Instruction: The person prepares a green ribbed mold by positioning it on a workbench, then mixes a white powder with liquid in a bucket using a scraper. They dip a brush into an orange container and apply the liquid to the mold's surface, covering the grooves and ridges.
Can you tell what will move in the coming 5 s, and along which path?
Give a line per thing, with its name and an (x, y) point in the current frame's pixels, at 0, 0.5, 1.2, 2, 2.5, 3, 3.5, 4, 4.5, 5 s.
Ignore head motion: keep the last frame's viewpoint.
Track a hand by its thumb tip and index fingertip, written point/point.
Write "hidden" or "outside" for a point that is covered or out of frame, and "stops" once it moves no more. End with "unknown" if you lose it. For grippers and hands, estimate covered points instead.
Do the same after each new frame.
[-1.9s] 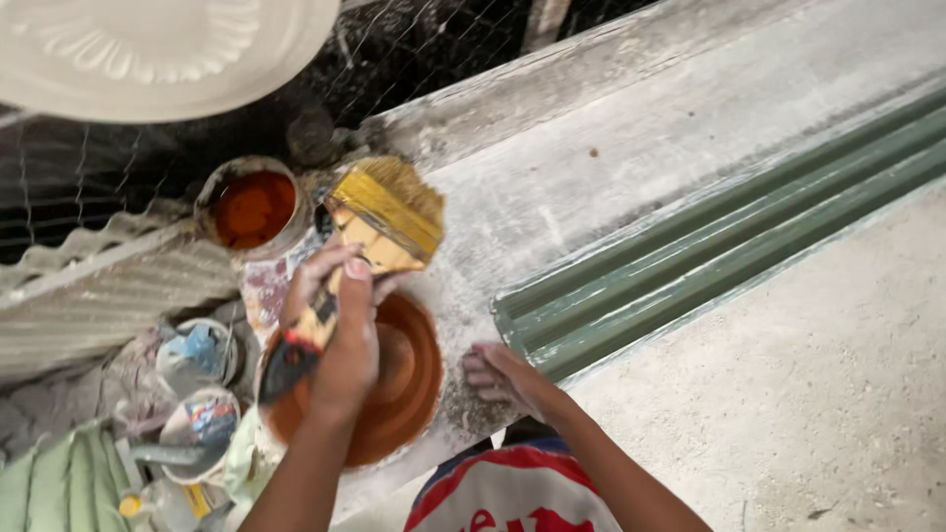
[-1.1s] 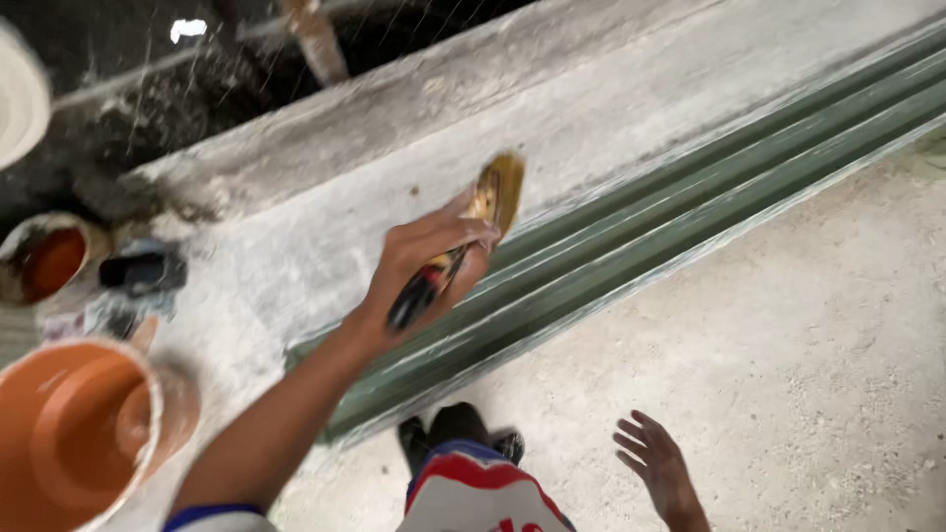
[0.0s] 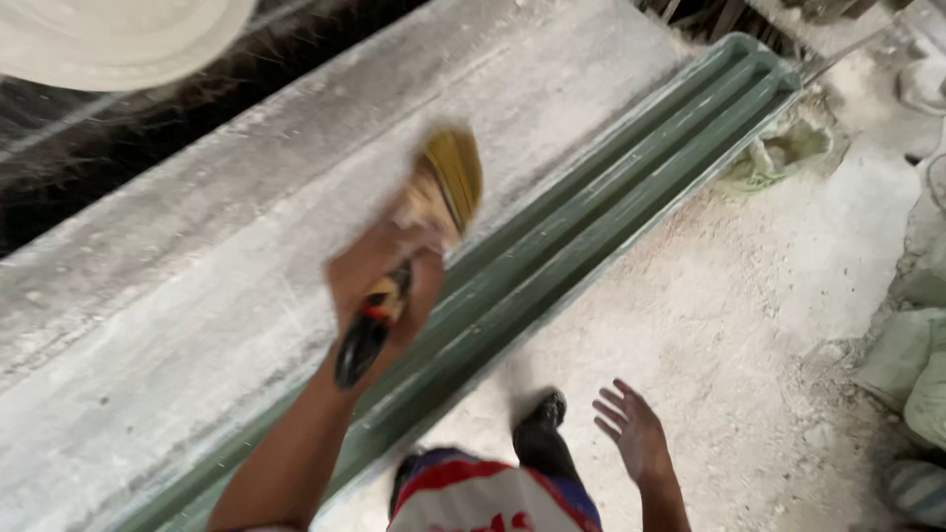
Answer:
paintbrush with yellow band and black-tipped handle: (417, 244) (539, 117) outside (684, 119) (649, 173) (592, 244) (458, 358) (298, 481) outside outside
left hand: (431, 256)/(439, 247) (594, 143)/(608, 134) (687, 24)/(692, 6) (701, 122)/(695, 116) (661, 172)/(651, 167) (602, 248)/(595, 235) (469, 369)/(469, 349) (308, 496)/(311, 461) outside outside
right hand: (633, 393)/(615, 381) (692, 307)/(675, 303) (699, 223)/(681, 225) (732, 203)/(714, 210) (717, 225)/(699, 231) (663, 288)/(647, 291) (595, 406)/(579, 399) (464, 526)/(455, 514) outside outside

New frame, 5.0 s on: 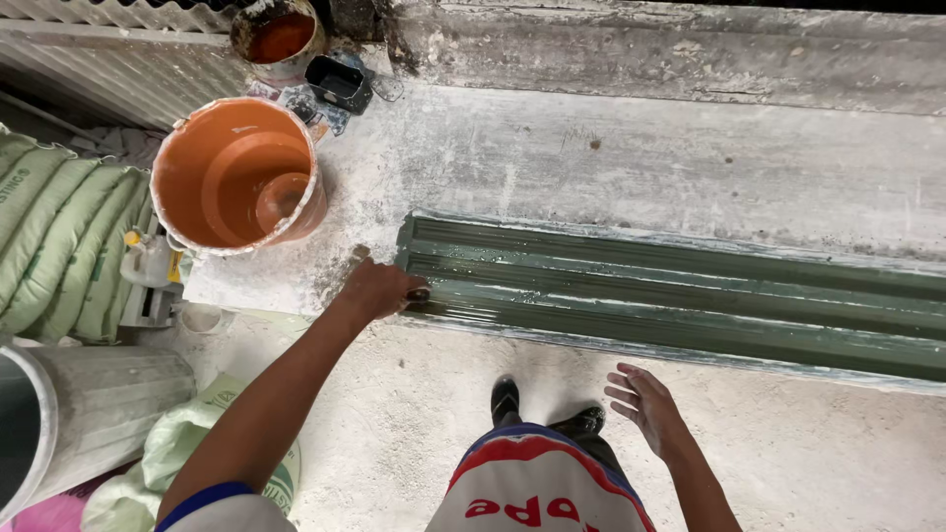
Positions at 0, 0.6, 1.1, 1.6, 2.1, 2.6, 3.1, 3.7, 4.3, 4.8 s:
paintbrush with yellow band and black-tipped handle: (412, 294) (421, 312) (614, 349) (853, 369) outside outside outside outside outside outside
left hand: (408, 306)/(429, 287) (422, 301)/(440, 288) (614, 337)/(638, 327) (842, 359)/(878, 346) outside outside outside outside outside outside
right hand: (635, 371)/(619, 367) (666, 378)/(652, 374) (729, 409)/(712, 403) (928, 507)/(892, 493) outside outside outside outside outside outside

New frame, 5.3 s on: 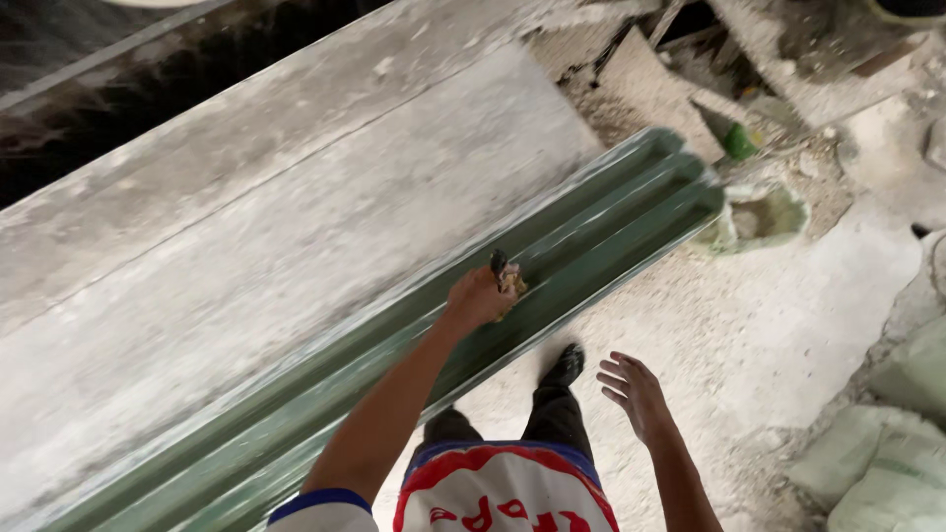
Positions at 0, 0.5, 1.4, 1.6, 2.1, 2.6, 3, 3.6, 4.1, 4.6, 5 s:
paintbrush with yellow band and black-tipped handle: (507, 276) (341, 422) outside outside outside outside outside outside outside (425, 414) (525, 324)
left hand: (511, 296)/(513, 272) (344, 437)/(353, 411) outside outside outside outside outside outside outside/(175, 515) (416, 408)/(411, 393) (521, 327)/(519, 300)
right hand: (623, 365)/(611, 357) (472, 495)/(465, 477) outside outside outside outside outside outside outside (531, 503)/(523, 484) (636, 403)/(623, 394)

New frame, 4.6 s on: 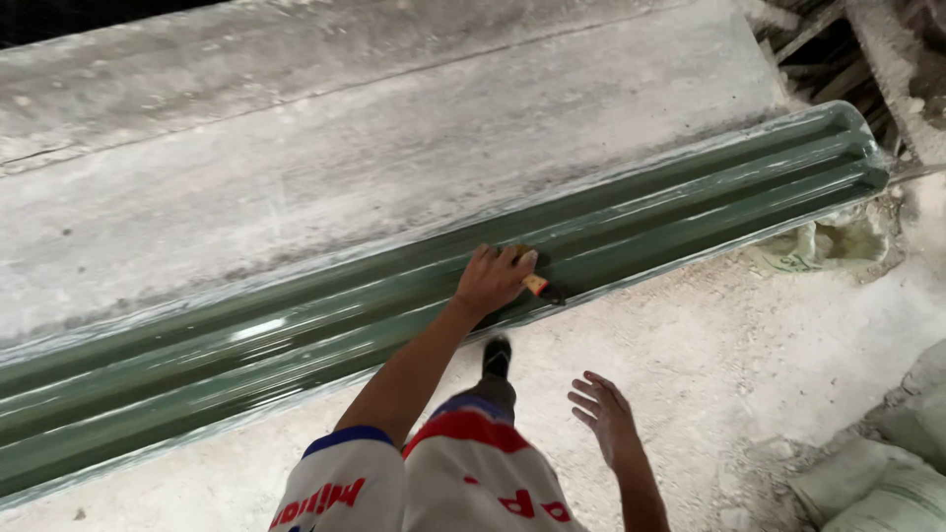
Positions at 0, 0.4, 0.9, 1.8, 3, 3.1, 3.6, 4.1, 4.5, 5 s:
paintbrush with yellow band and black-tipped handle: (534, 279) (624, 229) (710, 185) (771, 150) (687, 142) (660, 150) (548, 200) (425, 251) (271, 306) (5, 388)
left hand: (521, 277)/(530, 255) (616, 235)/(627, 204) (700, 193)/(712, 162) (780, 146)/(788, 133) (696, 146)/(679, 147) (672, 156)/(653, 157) (558, 205)/(546, 201) (430, 266)/(414, 258) (279, 321)/(263, 312) outside
right hand: (598, 384)/(585, 375) (697, 322)/(679, 320) (745, 247)/(726, 248) (795, 253)/(775, 254) (744, 295)/(725, 294) (731, 295)/(714, 295) (653, 315)/(639, 308) (550, 407)/(540, 395) (444, 450)/(438, 439) (203, 484)/(221, 469)

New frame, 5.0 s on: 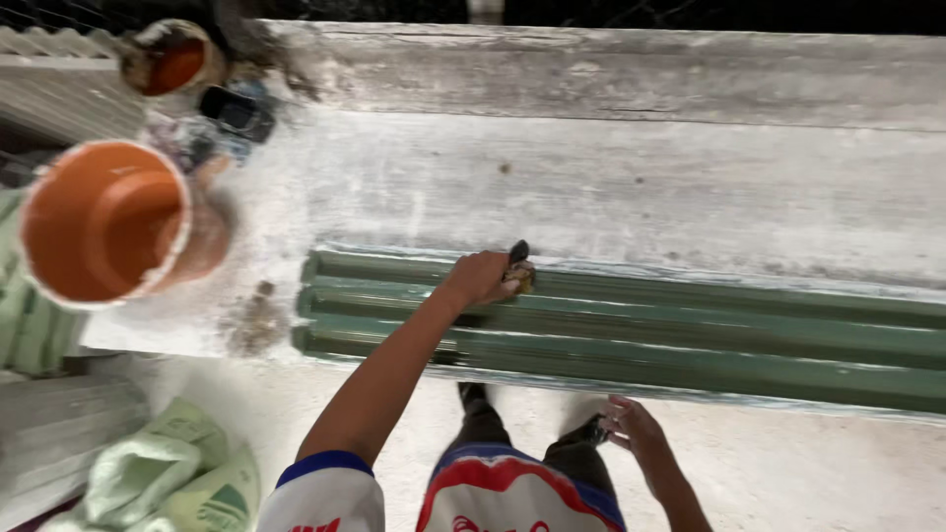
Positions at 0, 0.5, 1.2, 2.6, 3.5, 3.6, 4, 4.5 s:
paintbrush with yellow band and black-tipped handle: (517, 269) (335, 277) (330, 282) (795, 318) outside outside outside outside
left hand: (512, 288)/(503, 271) (335, 293)/(350, 269) (318, 281)/(336, 259) (781, 306)/(808, 291) outside outside outside outside
right hand: (625, 405)/(611, 399) (569, 393)/(557, 398) (614, 404)/(575, 387) (891, 506)/(859, 490) outside outside outside outside

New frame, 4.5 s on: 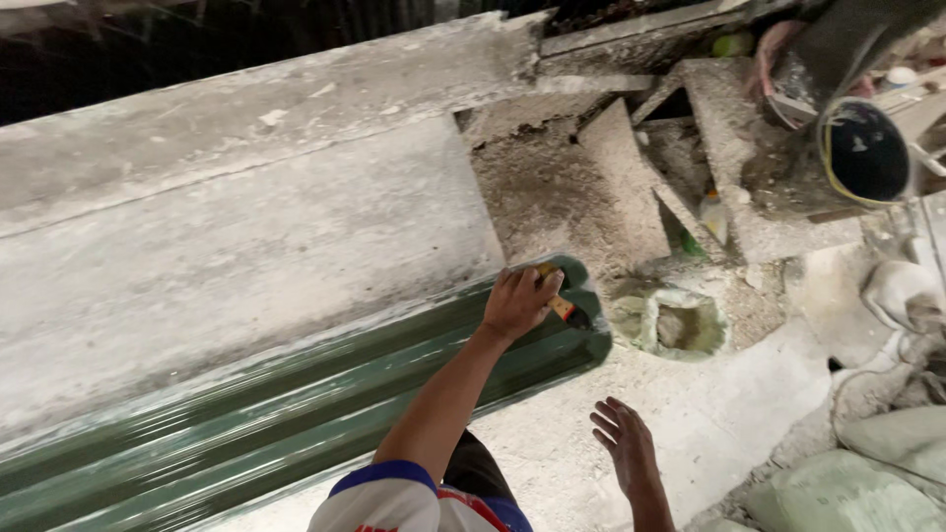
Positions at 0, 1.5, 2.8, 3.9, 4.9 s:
paintbrush with yellow band and black-tipped handle: (559, 301) (436, 301) outside outside outside
left hand: (546, 302)/(557, 275) (439, 309)/(435, 301) outside outside outside
right hand: (622, 409)/(607, 399) (585, 353)/(570, 339) outside outside outside

